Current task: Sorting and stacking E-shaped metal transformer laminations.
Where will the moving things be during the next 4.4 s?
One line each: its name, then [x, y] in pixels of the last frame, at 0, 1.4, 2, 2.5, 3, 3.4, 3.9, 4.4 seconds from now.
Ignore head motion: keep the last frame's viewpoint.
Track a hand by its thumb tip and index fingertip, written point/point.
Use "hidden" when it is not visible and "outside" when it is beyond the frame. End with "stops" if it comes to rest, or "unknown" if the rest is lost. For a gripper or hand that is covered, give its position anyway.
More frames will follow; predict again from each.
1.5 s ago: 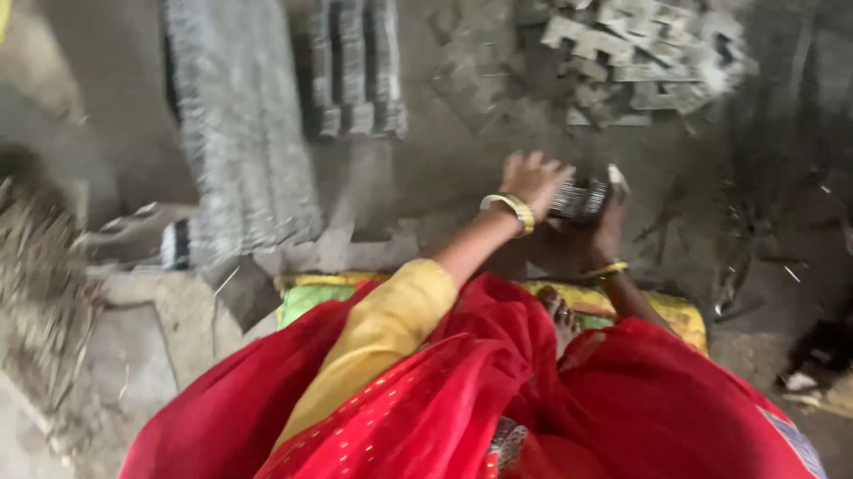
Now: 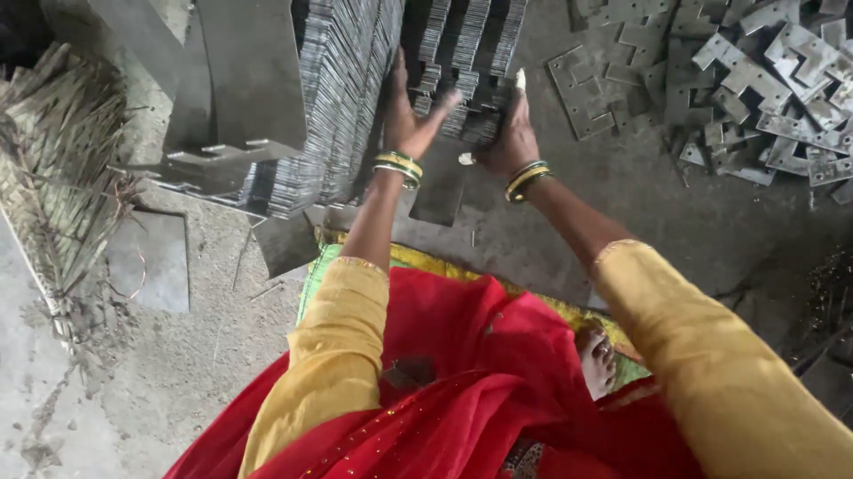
squared stack of E-shaped laminations: [460, 113] [467, 110] [529, 118] stops
bunch of E-shaped laminations: hidden hidden hidden hidden hidden hidden [638, 139] [638, 182]
heap of loose E-shaped laminations: [760, 87] [760, 87] [760, 87] [767, 125] [789, 120] [818, 136] [745, 148] [781, 163]
left hand: [461, 108]/[404, 49] [438, 66]/[422, 50] [613, 110]/[634, 96] [602, 123]/[606, 101] outside [633, 110]/[628, 101] [638, 154]/[629, 146] [652, 172]/[644, 157]
right hand: [463, 155]/[526, 80] [519, 154]/[555, 95] outside outside outside [780, 196]/[789, 176] [793, 185]/[795, 165] [807, 170]/[837, 146]

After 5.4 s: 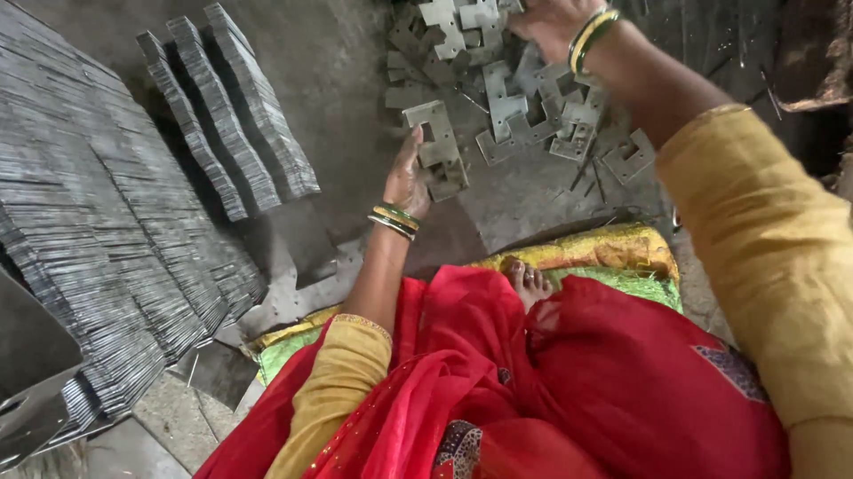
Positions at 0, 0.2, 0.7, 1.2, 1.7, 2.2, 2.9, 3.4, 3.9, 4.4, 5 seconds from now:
bunch of E-shaped laminations: [436, 149] [441, 146] [443, 158] [428, 142] [456, 157] [455, 156] [464, 163] [451, 150] [427, 153] [412, 153] [401, 152]
left hand: [416, 135]/[431, 124] [416, 127]/[444, 127] [436, 146]/[446, 131] [401, 129]/[426, 116] [419, 127]/[461, 124] [413, 124]/[452, 124] [423, 126]/[467, 132] [401, 120]/[458, 122] [380, 135]/[414, 124] [383, 133]/[414, 129] [347, 141]/[400, 120]
right hand: [548, 43]/[519, 28] [545, 73]/[521, 70] [516, 140]/[510, 121] [583, 111]/[640, 66] [561, 114]/[592, 75] [522, 100]/[538, 62] [542, 70]/[538, 25] [514, 97]/[500, 73] unknown

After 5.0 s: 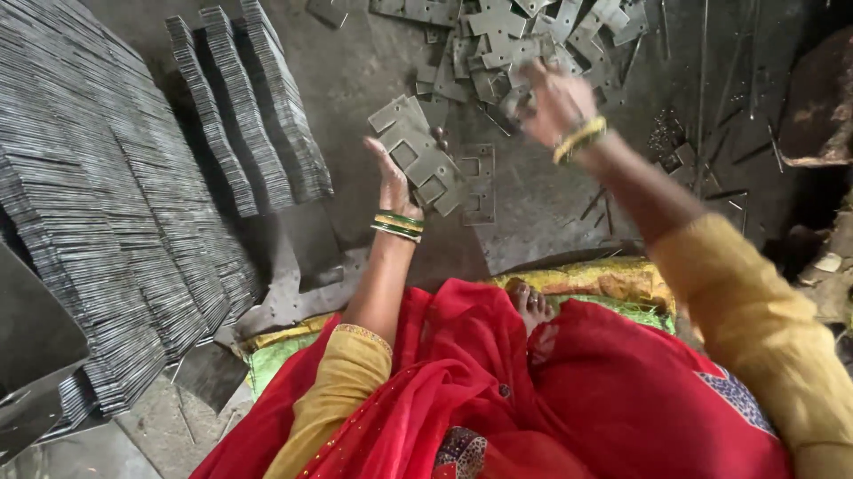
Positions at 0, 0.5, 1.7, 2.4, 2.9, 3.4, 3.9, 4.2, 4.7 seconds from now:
bunch of E-shaped laminations: [418, 154] [433, 161] [433, 172] [411, 167] [415, 164] [425, 167] [431, 169] [429, 158] [433, 151]
left hand: [366, 138]/[420, 123] [376, 136]/[444, 134] [382, 150]/[408, 141] [358, 139]/[416, 140] [362, 139]/[421, 138] [386, 143]/[436, 142] [412, 149]/[437, 145] [421, 150]/[431, 142] [410, 143]/[442, 139]
right hand: [513, 105]/[515, 73] [546, 108]/[543, 51] [526, 32]/[540, 13] [533, 47]/[546, 25] [517, 45]/[533, 24] [532, 101]/[544, 62] [505, 49]/[523, 3] [522, 55]/[527, 10] [480, 160]/[483, 113]

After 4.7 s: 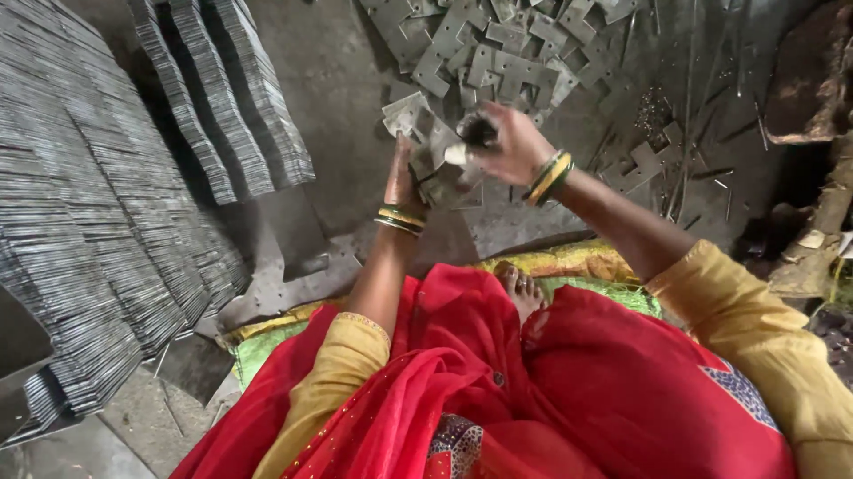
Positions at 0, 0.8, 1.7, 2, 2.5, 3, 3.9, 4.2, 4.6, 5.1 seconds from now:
bunch of E-shaped laminations: [426, 144] [421, 156] [425, 154] [426, 154] [438, 159] [426, 158] [438, 157] [431, 161] [443, 157] [428, 163]
left hand: [403, 136]/[436, 131] [383, 137]/[414, 127] [394, 141]/[425, 138] [388, 139]/[428, 130] [397, 147]/[420, 137] [405, 147]/[429, 140] [387, 147]/[415, 122] [398, 142]/[437, 134] [410, 142]/[441, 138] [384, 144]/[441, 138]
right hand: [475, 153]/[477, 103] [527, 131]/[512, 115] [534, 100]/[524, 55] [538, 92]/[530, 68] [537, 106]/[506, 79] [538, 108]/[509, 75] [496, 119]/[495, 98] [524, 120]/[525, 87] [493, 138]/[500, 97] [551, 85]/[591, 60]

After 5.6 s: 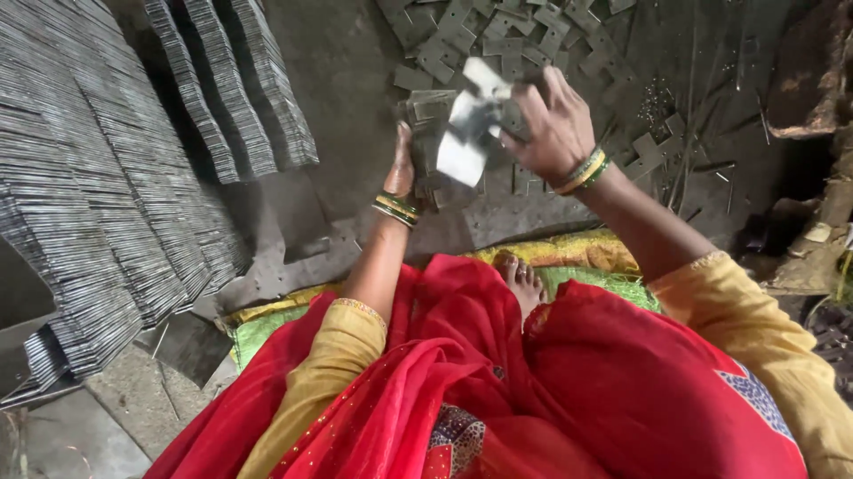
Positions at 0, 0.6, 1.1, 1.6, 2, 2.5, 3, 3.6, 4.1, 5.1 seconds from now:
bunch of E-shaped laminations: [440, 146] [438, 137] [457, 127] [464, 131] [458, 128] [457, 130] [454, 129] [449, 123] [440, 130] [415, 144]
left hand: [402, 125]/[440, 124] [407, 132]/[435, 124] [429, 131]/[444, 122] [432, 126]/[453, 123] [425, 120]/[451, 116] [422, 119]/[453, 115] [420, 112]/[446, 107] [421, 124]/[446, 117] [400, 131]/[431, 120] [366, 141]/[398, 134]
right hand: [512, 107]/[521, 79] [523, 99]/[528, 62] [596, 85]/[617, 56] [576, 90]/[581, 66] [616, 21]/[615, 9] [577, 8]/outside outside [624, 35]/outside [543, 15]/outside [493, 76]/[497, 39]

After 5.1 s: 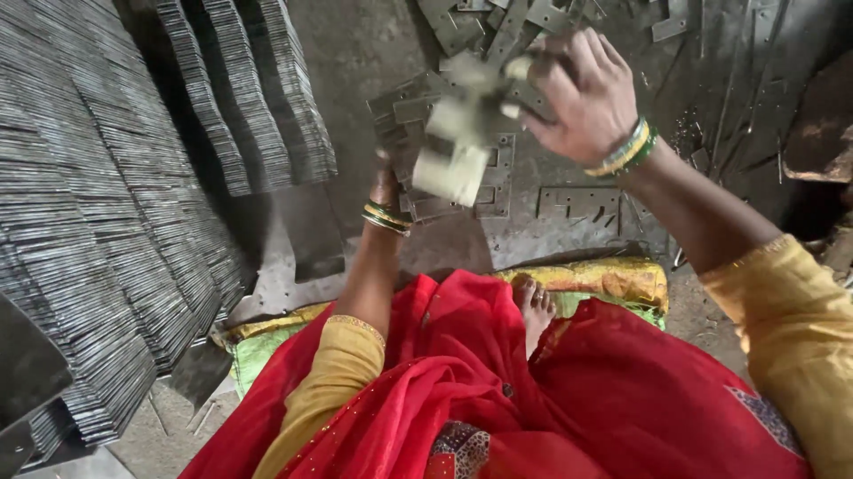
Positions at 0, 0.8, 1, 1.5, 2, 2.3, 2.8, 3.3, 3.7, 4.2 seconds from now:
bunch of E-shaped laminations: [426, 157] [407, 190] [414, 173] [437, 172] [468, 192] [464, 191] [462, 179] [463, 175] [478, 182] [356, 191]
left hand: [378, 153]/[409, 146] [378, 162]/[406, 151] [380, 168]/[413, 152] [431, 165]/[444, 163] [465, 230]/[453, 182] [456, 219]/[459, 161] [419, 168]/[417, 141] [413, 157]/[400, 135] [454, 185]/[433, 161] [326, 196]/[303, 162]
right hand: [521, 98]/[530, 62] [516, 153]/[504, 132] [508, 195]/[489, 171] [479, 184]/[495, 121] [465, 209]/[477, 157] [467, 216]/[478, 152] [471, 202]/[491, 138] [469, 204]/[499, 136] [490, 200]/[486, 141] [394, 198]/[380, 157]

